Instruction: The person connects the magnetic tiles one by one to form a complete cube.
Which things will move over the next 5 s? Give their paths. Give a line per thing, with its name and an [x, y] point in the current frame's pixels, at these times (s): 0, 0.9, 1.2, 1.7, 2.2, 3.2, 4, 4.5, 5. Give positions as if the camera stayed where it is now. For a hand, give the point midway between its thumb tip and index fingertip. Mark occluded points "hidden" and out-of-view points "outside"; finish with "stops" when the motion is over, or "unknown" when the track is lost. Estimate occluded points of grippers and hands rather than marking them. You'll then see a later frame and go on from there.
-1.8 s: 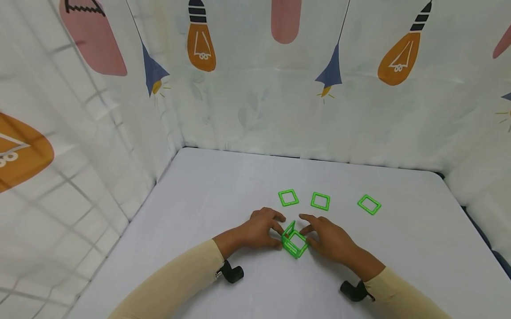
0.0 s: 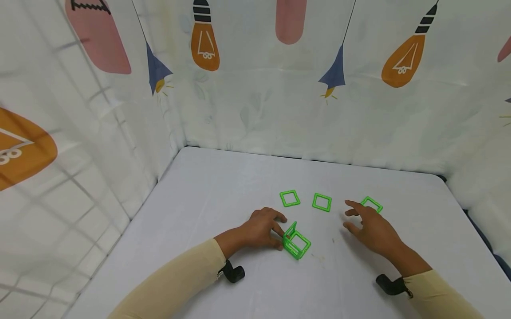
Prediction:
right hand: [340, 215] [357, 210] [360, 209] [364, 208] [368, 207] [372, 208] stops

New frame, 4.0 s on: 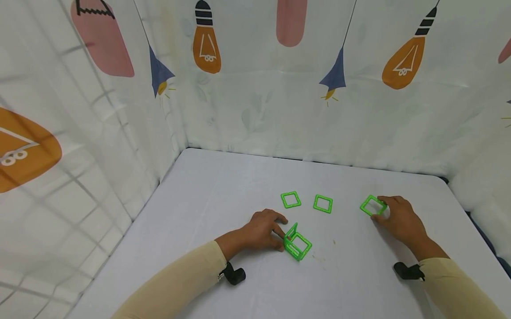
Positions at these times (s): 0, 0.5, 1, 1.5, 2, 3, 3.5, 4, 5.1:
green square magnetic tile: [373, 206] [373, 207] [373, 209] [367, 211] [359, 213] [344, 216] [336, 219] [329, 220] [317, 225]
right hand: [372, 210] [372, 211] [375, 208] [370, 212] [361, 215] [346, 219] [338, 221] [331, 223] [318, 228]

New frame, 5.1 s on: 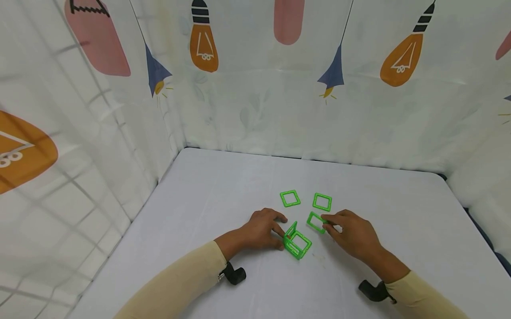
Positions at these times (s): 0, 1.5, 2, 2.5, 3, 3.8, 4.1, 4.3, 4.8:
green square magnetic tile: [317, 223] [305, 230] [304, 231] [304, 231] [305, 231] [305, 231] [304, 230] stops
right hand: [317, 226] [305, 235] [304, 236] [303, 237] [303, 234] [304, 239] stops

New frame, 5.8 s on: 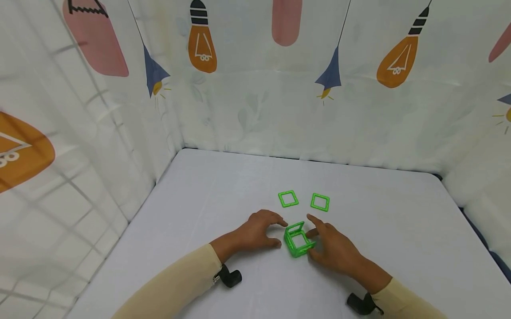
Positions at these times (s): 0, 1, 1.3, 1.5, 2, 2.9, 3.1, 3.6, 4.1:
right hand: [302, 236] [298, 229] [304, 226] [309, 219] [320, 203] stops

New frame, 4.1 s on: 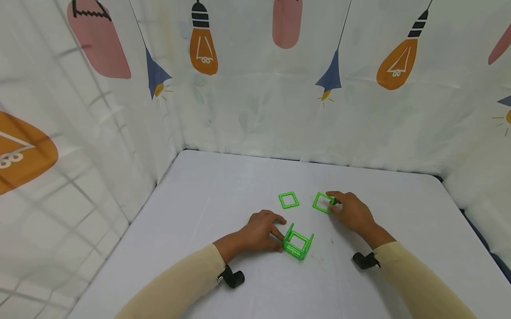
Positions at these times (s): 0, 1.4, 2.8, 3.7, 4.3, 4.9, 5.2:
green square magnetic tile: [323, 203] [313, 216] [304, 228] stops
right hand: [322, 203] [315, 219] [305, 231] [306, 234] [305, 234] [304, 241] [299, 246]

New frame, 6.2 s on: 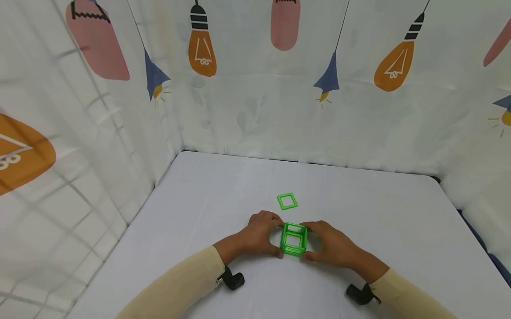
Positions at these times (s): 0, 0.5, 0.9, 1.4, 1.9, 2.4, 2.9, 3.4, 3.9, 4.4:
green square magnetic tile: [287, 201] [287, 201] [287, 201] [287, 201] [287, 201] [287, 201] [287, 202] [290, 203] [298, 203] [305, 207]
right hand: [294, 244] [294, 243] [302, 223] [294, 205] [291, 200] [286, 198] [285, 198] [287, 198] [296, 198] [304, 201]

